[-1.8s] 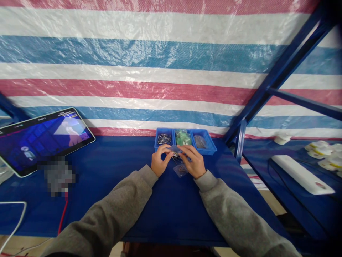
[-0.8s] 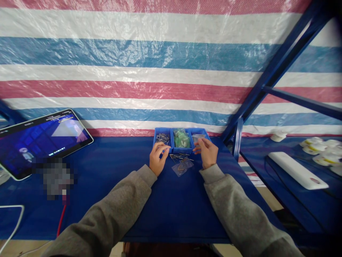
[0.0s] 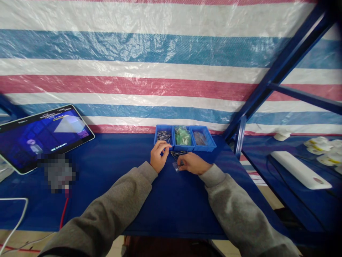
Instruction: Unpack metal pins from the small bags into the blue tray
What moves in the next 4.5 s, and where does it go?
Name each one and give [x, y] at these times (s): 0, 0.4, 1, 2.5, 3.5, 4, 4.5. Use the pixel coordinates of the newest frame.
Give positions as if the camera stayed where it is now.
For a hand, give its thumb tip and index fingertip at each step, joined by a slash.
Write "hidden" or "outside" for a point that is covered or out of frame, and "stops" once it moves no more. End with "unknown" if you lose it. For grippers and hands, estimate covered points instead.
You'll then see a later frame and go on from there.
small clear plastic bag: [177, 166] [174, 151] [173, 148] [175, 150] [175, 145] [178, 150] [178, 149]
right hand: [180, 170]/[179, 167] [177, 153]/[178, 152] [175, 149]/[175, 147] [178, 150]/[177, 149] [181, 149]/[176, 147] [181, 150]/[180, 151] [182, 147]/[181, 148]

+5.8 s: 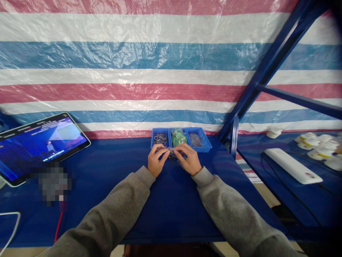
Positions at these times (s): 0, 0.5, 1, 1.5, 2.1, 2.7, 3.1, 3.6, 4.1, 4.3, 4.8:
small clear plastic bag: [172, 151] [170, 151] [183, 140] hidden hidden hidden hidden hidden hidden hidden hidden
left hand: [168, 153]/[170, 151] [167, 153]/[166, 149] [164, 151]/[164, 147] [163, 150]/[165, 148] [164, 151]/[166, 151] [166, 151]/[169, 150] [170, 154]/[172, 153] [168, 152]/[169, 153] [169, 153]/[171, 152] [168, 153]/[170, 154] [168, 154]/[171, 151]
right hand: [176, 153]/[173, 152] [175, 153]/[173, 148] [187, 141]/[186, 142] [180, 155]/[180, 157] [174, 162]/[174, 162] [178, 158]/[178, 158] [177, 156]/[177, 155] [175, 152]/[175, 153] [176, 150]/[175, 153] [176, 151]/[175, 152] [175, 151]/[175, 156]

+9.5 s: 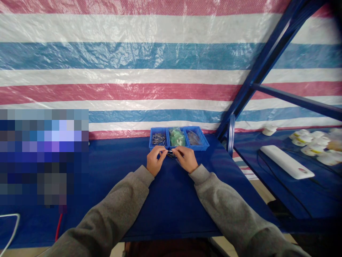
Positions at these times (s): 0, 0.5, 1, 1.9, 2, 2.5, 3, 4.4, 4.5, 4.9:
metal pin: [169, 151] [166, 152] [168, 151] [167, 152] [167, 152] [170, 151] [168, 151] [165, 145] [162, 138] hidden
left hand: [166, 152]/[167, 153] [165, 152]/[166, 153] [168, 153]/[168, 153] [165, 152]/[165, 151] [165, 152]/[165, 151] [167, 152]/[168, 152] [165, 151]/[164, 156] [164, 149]/[166, 144] [162, 144]/[164, 137] [164, 145]/[166, 142]
right hand: [173, 150]/[174, 155] [176, 148]/[176, 154] [177, 147]/[176, 154] [172, 153]/[171, 153] [171, 154]/[171, 154] [174, 149]/[174, 154] [172, 152]/[172, 153] [177, 148]/[174, 150] [177, 148]/[175, 150] [173, 158]/[174, 157]

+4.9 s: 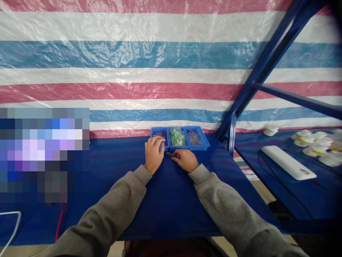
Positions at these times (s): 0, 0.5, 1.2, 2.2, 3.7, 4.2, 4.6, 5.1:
metal pin: hidden [173, 156] [171, 151] [171, 150] [171, 149] [172, 148] [170, 148] [169, 150]
left hand: [164, 145]/[166, 141] [165, 151]/[168, 152] [167, 151]/[169, 149] [168, 152]/[169, 152] stops
right hand: [173, 158]/[174, 156] [176, 156]/[176, 157] [173, 151]/[174, 153] [175, 148]/[176, 149] [175, 149]/[175, 151] [176, 148]/[175, 152] stops

